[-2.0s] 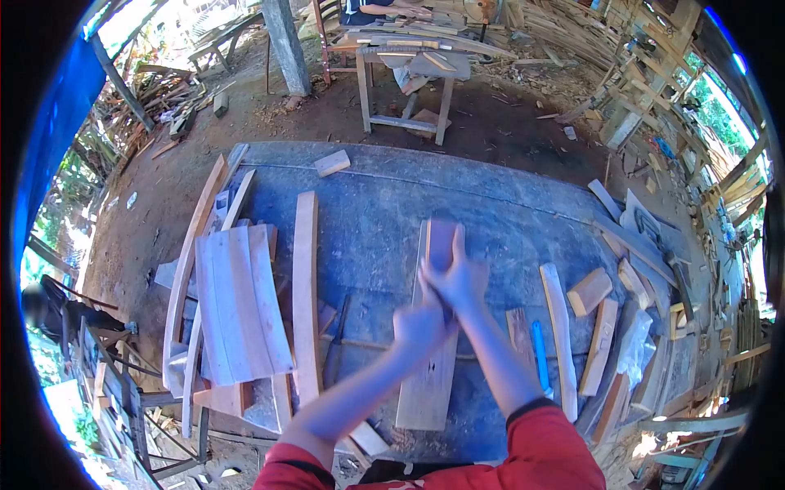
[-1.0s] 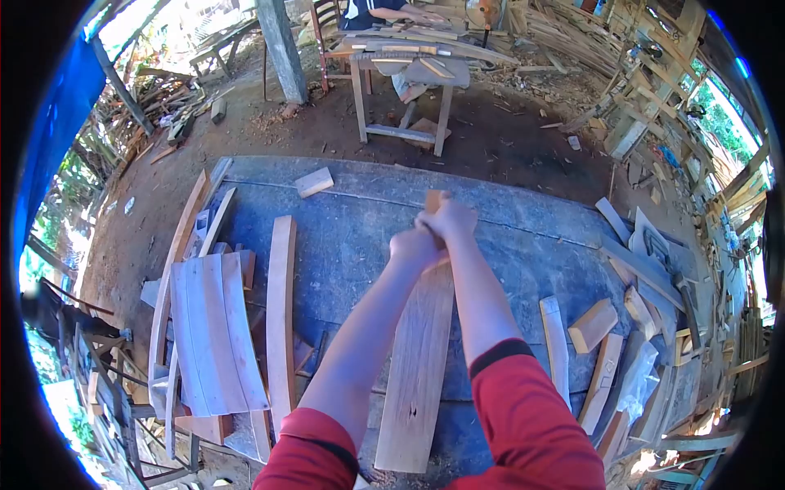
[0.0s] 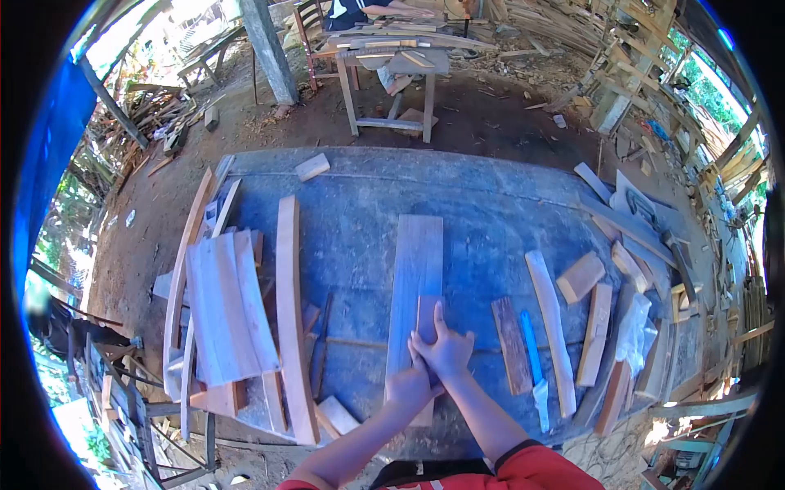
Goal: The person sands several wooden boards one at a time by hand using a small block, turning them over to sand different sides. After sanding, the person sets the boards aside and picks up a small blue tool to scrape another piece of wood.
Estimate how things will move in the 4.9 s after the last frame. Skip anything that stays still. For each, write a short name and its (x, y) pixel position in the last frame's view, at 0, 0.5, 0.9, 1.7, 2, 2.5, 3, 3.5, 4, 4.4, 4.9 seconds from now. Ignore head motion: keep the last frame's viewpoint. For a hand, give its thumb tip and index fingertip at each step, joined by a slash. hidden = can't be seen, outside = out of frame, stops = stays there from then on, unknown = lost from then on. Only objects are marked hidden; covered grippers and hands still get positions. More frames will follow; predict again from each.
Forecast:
brown sanding block: (429, 341) (434, 203) (411, 411) (420, 178) (408, 350) (402, 369) (402, 202) (392, 421) (407, 203) (412, 333) (408, 391)
left hand: (448, 390)/(407, 344) (449, 255)/(411, 205) (435, 451)/(394, 416) (442, 221)/(401, 185) (437, 399)/(389, 358) (423, 417)/(383, 377) (419, 245)/(381, 205) (406, 461)/(374, 427) (417, 229)/(388, 200) (429, 378)/(394, 339) (428, 437)/(390, 399)
right hand: (415, 337)/(441, 303) (420, 199)/(447, 170) (399, 410)/(426, 376) (408, 177)/(433, 152) (394, 349)/(419, 310) (388, 368)/(411, 334) (388, 198)/(418, 168) (377, 422)/(402, 390) (396, 197)/(418, 172) (397, 332)/(433, 290) (394, 381)/(413, 348)

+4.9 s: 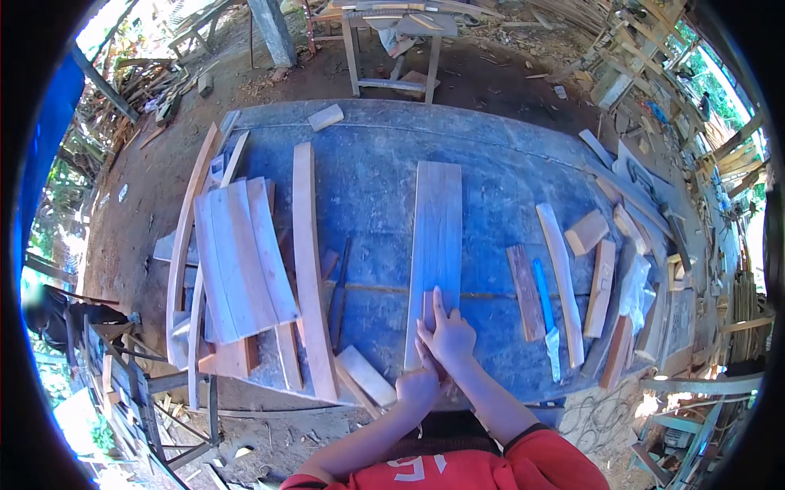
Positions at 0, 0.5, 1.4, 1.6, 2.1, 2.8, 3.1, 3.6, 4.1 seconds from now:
brown sanding block: (433, 334) (437, 120) (448, 213) (447, 125) (451, 344) (457, 130) (458, 239) (438, 335) (433, 125)
left hand: (451, 384)/(415, 344) (458, 156)/(419, 122) (465, 260)/(430, 217) (472, 158)/(436, 125) (472, 387)/(438, 354) (472, 156)/(443, 122) (478, 297)/(445, 246) (450, 384)/(424, 344) (454, 164)/(418, 121)
right hand: (419, 324)/(438, 289) (423, 111)/(437, 89) (435, 201)/(451, 174) (436, 121)/(452, 102) (439, 336)/(459, 304) (447, 119)/(464, 102) (446, 227)/(469, 194) (425, 324)/(448, 293) (421, 116)/(440, 96)

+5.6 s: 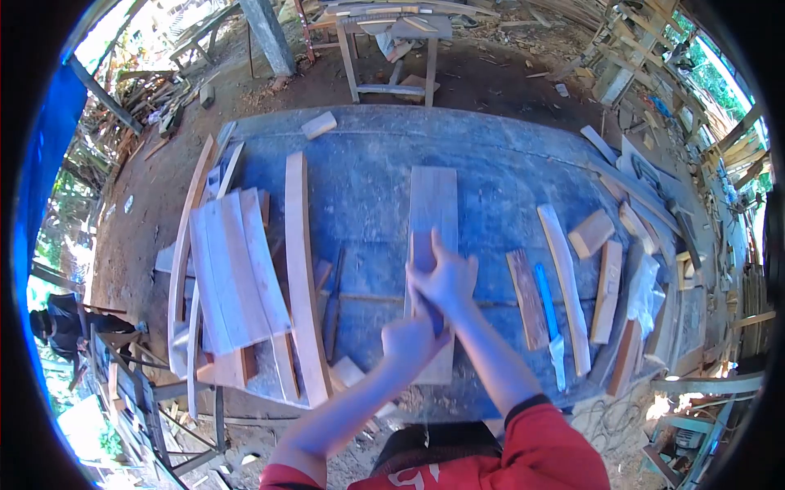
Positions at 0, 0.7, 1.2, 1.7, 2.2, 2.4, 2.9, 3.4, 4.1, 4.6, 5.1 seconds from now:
brown sanding block: (426, 279) (407, 200) (426, 261) (428, 321) (438, 119) (449, 247) (442, 336) (446, 127) (450, 389) (439, 297) (434, 175)
left hand: (449, 334)/(409, 284) (430, 240)/(389, 198) (441, 319)/(406, 265) (445, 371)/(412, 331) (459, 159)/(422, 116) (471, 306)/(432, 251) (457, 384)/(426, 341) (464, 162)/(432, 122) (415, 436)/(378, 391) (452, 347)/(415, 299) (457, 226)/(412, 171)
right hand: (411, 268)/(440, 230) (397, 187)/(419, 160) (409, 249)/(442, 211) (413, 308)/(440, 274) (424, 110)/(449, 89) (433, 234)/(462, 197) (430, 330)/(458, 295) (433, 116)/(458, 98) (440, 376)/(481, 339) (424, 284)/(454, 250) (420, 162)/(447, 131)

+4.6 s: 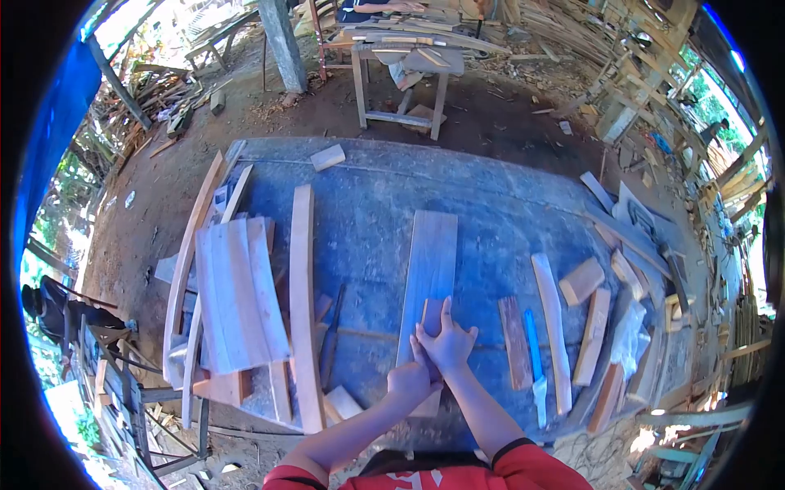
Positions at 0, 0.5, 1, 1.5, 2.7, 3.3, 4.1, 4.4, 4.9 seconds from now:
brown sanding block: (432, 339) (437, 227) (410, 408) (432, 190) (425, 203) (393, 397) (424, 189) (418, 314) (406, 395)
left hand: (441, 385)/(410, 339) (455, 277)/(417, 222) (426, 447)/(392, 410) (446, 214)/(414, 179) (439, 236)/(407, 196) (409, 437)/(378, 398) (442, 223)/(407, 184) (434, 359)/(401, 316) (419, 436)/(388, 397)
right hand: (419, 326)/(449, 297) (425, 214)/(453, 183) (398, 402)/(425, 373) (421, 179)/(443, 159) (415, 193)/(437, 171) (380, 388)/(409, 357) (413, 180)/(435, 159) (404, 303)/(433, 271) (391, 388)/(420, 359)

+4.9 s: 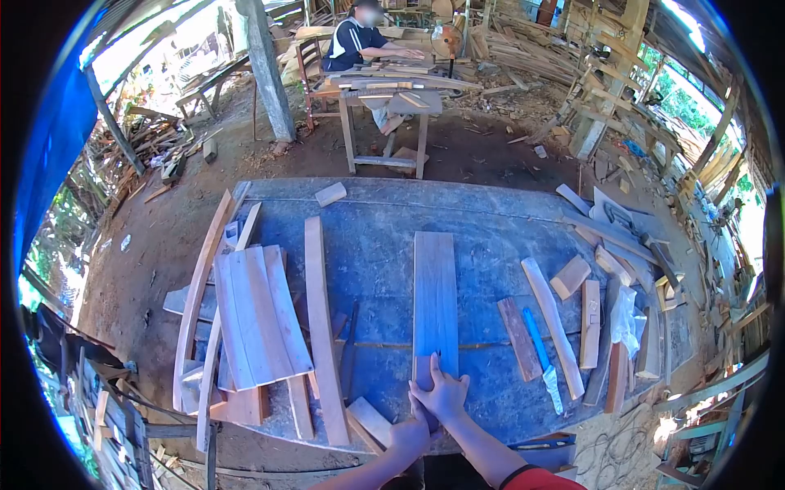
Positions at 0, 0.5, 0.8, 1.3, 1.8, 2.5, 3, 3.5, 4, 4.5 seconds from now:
brown sanding block: (427, 392) (430, 223) (436, 262) (440, 382) (438, 211) (453, 391) (443, 217) (447, 353) (443, 345) (437, 219)
left hand: (444, 433)/(410, 397) (450, 250)/(416, 222) (457, 302)/(421, 266) (459, 426)/(424, 389) (454, 239)/(424, 207) (470, 431)/(438, 397) (453, 246)/(428, 210) (471, 391)/(434, 360) (461, 389)/(426, 353) (456, 249)/(423, 216)
right hand: (412, 386)/(436, 356) (421, 217)/(435, 196) (425, 256)/(442, 230) (427, 376)/(450, 347) (428, 203)/(444, 186) (442, 385)/(466, 356) (434, 209)/(450, 194) (434, 347)/(455, 314) (430, 338)/(451, 309) (426, 209)/(445, 191)

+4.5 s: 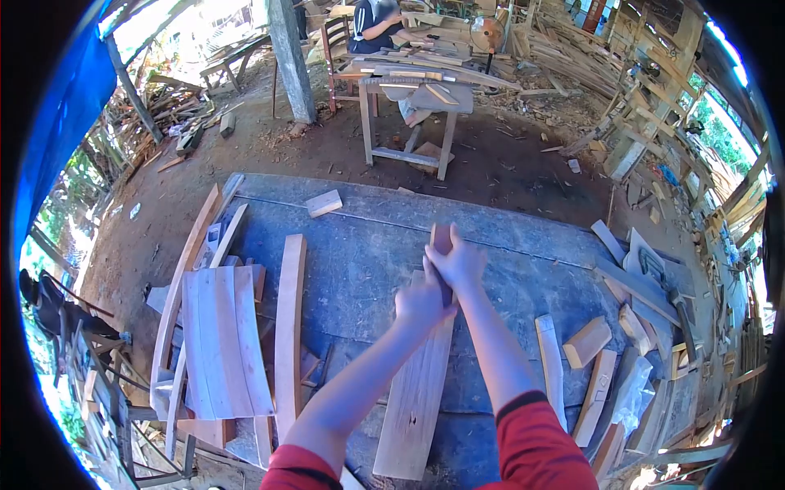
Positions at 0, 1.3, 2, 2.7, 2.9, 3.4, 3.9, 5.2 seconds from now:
brown sanding block: (440, 265) (434, 268) (391, 428) (407, 352) (383, 445) (393, 406) (425, 274) (436, 265)
left hand: (456, 309)/(422, 259) (441, 315)/(412, 262) (406, 468)/(373, 429) (422, 400)/(388, 348) (403, 484)/(366, 443) (407, 451)/(377, 406) (435, 322)/(406, 268) (445, 312)/(416, 258)
right hand: (427, 251)/(457, 226) (420, 253)/(453, 226) (379, 418)/(408, 392) (395, 336)/(431, 304) (370, 434)/(404, 407) (380, 395)/(413, 366) (413, 258)/(445, 232) (423, 250)/(453, 228)

